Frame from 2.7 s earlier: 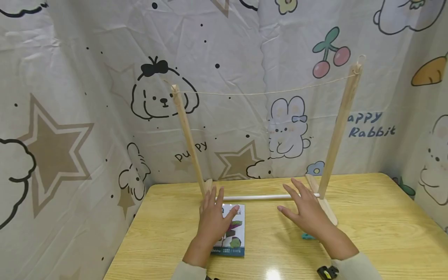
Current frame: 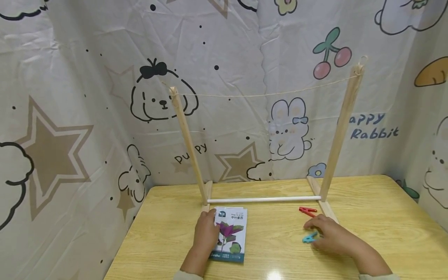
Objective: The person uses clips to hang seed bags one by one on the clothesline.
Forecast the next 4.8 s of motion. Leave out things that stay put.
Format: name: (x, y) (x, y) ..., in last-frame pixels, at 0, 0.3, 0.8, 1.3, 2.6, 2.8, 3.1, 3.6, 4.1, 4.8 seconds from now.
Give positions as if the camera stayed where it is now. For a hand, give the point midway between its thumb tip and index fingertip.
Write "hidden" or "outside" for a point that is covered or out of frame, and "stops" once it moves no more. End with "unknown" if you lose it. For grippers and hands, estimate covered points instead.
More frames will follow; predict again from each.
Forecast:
seed packet with purple leaves: (229, 233) (229, 232) (227, 230) (227, 229) (227, 224) (228, 221) (228, 218) (227, 214) (225, 209) (222, 207)
light blue clothespin: (310, 238) (310, 238) (310, 237) (306, 232) (305, 227) (304, 226) (303, 224) (302, 223) (302, 218) (300, 214)
left hand: (216, 216) (215, 215) (215, 217) (214, 217) (215, 210) (216, 208) (215, 205) (214, 202) (211, 200) (207, 197)
right hand: (304, 235) (309, 236) (310, 235) (306, 230) (303, 223) (303, 222) (303, 220) (303, 218) (302, 213) (301, 209)

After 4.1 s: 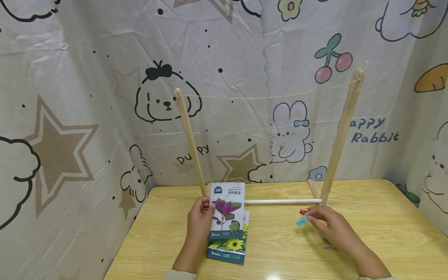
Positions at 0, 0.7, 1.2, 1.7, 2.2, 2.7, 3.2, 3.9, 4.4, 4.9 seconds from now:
seed packet with purple leaves: (227, 210) (223, 207) (224, 207) (221, 207) (220, 207) (222, 204) (221, 202) (219, 196) (219, 192) (217, 189)
light blue clothespin: (303, 220) (301, 216) (299, 214) (298, 212) (297, 212) (295, 210) (297, 207) (294, 202) (294, 197) (294, 193)
left hand: (213, 200) (209, 198) (209, 198) (207, 197) (206, 197) (206, 195) (206, 191) (204, 187) (203, 183) (202, 181)
right hand: (303, 215) (301, 210) (301, 209) (300, 209) (298, 208) (296, 206) (298, 202) (295, 199) (295, 195) (294, 191)

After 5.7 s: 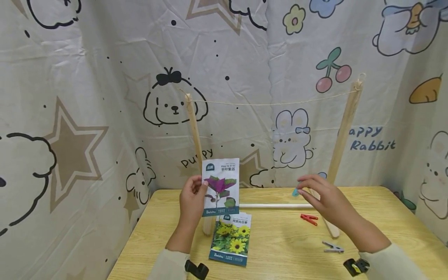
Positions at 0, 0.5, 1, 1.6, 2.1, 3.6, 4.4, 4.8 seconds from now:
seed packet with purple leaves: (221, 187) (221, 184) (220, 181) (220, 179) (220, 177) (222, 172) (223, 167) (223, 165)
light blue clothespin: (296, 192) (294, 189) (294, 183) (291, 177) (286, 172) (283, 147) (273, 139) (271, 133)
left hand: (206, 179) (206, 175) (206, 173) (205, 171) (204, 168) (207, 163) (207, 159) (206, 157)
right hand: (297, 191) (295, 188) (295, 182) (291, 177) (288, 172) (285, 146) (276, 138) (274, 133)

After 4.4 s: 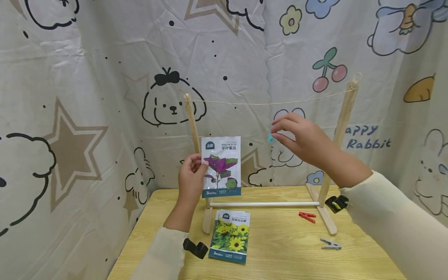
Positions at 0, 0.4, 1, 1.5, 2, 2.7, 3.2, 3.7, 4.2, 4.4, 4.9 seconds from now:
seed packet with purple leaves: (221, 166) (221, 164) (222, 160) (220, 155) (219, 150) (218, 146) (217, 144) (216, 141) (217, 140) stops
light blue clothespin: (271, 138) (268, 132) (263, 124) (255, 119) (250, 113) (242, 104) (239, 101) (231, 99) (225, 96) (224, 98) (223, 101)
left hand: (206, 158) (205, 156) (205, 152) (202, 149) (201, 143) (200, 139) (199, 137) (198, 135) (198, 133) stops
right hand: (273, 136) (271, 132) (266, 124) (258, 117) (252, 111) (245, 102) (241, 98) (233, 96) (226, 91) (225, 92) (224, 95)

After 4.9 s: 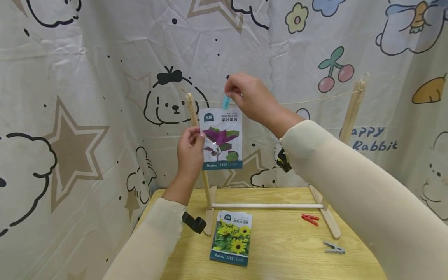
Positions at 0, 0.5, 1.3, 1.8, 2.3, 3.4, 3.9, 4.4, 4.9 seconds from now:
light blue clothespin: (227, 101) (223, 104) stops
left hand: (203, 131) (202, 131) (202, 134) (202, 136) (202, 138) (202, 144) (204, 148) (205, 150) (207, 154)
right hand: (228, 95) (224, 97) (220, 102) (220, 105) (219, 104) (233, 112) (237, 121) (242, 125) (249, 131)

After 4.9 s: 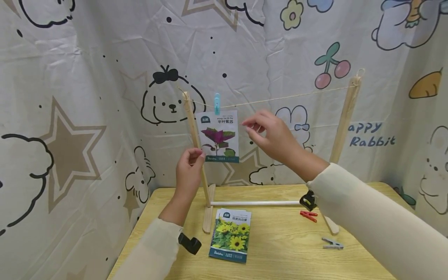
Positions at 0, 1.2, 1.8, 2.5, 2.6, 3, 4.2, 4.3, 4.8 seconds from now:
left hand: (204, 152) (208, 158) (210, 161) (212, 166) (212, 167) (213, 168) (214, 178) (214, 179) (215, 184)
right hand: (244, 128) (261, 140) (269, 149) (277, 159) (278, 161) (280, 166) (290, 179) (290, 180) (292, 186)

